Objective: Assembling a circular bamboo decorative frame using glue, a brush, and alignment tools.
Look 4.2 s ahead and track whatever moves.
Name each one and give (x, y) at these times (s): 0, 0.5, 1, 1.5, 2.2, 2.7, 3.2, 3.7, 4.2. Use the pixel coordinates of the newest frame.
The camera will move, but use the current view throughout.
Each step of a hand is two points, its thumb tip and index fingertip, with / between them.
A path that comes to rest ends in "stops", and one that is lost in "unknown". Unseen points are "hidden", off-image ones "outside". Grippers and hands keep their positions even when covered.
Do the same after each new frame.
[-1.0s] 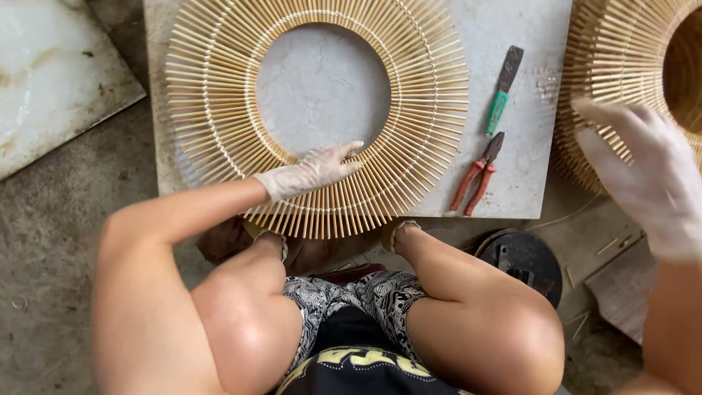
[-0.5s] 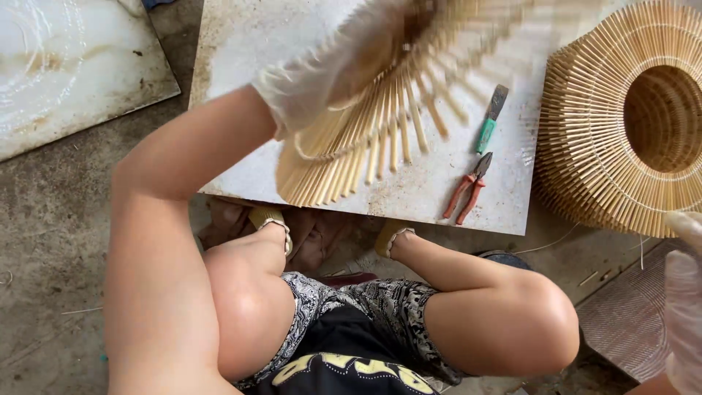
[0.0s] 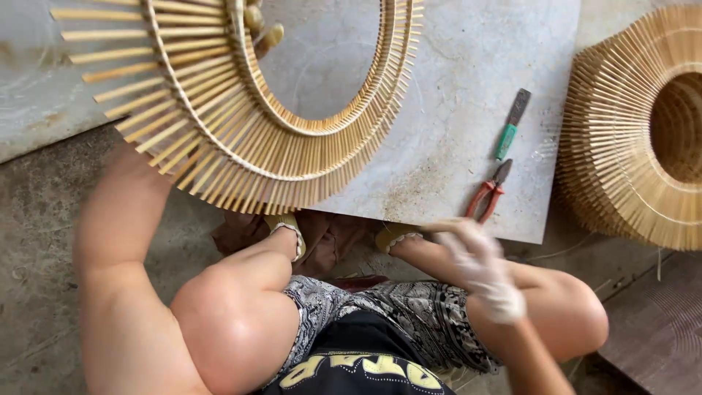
circular bamboo spoke frame: (296, 38) (303, 112) (310, 127) (312, 124) (306, 117) (304, 117) (320, 78) outside (529, 97)
left hand: (323, 41)/(335, 46) (157, 137)/(165, 130) (174, 124)/(156, 108) unknown
right hand: (438, 240)/(427, 229) (323, 264)/(319, 262) (332, 260)/(325, 260) (339, 258)/(329, 252) (348, 257)/(343, 243) (349, 257)/(339, 243) (353, 231)/(344, 196) (375, 158)/(379, 140) (695, 217)/(678, 195)

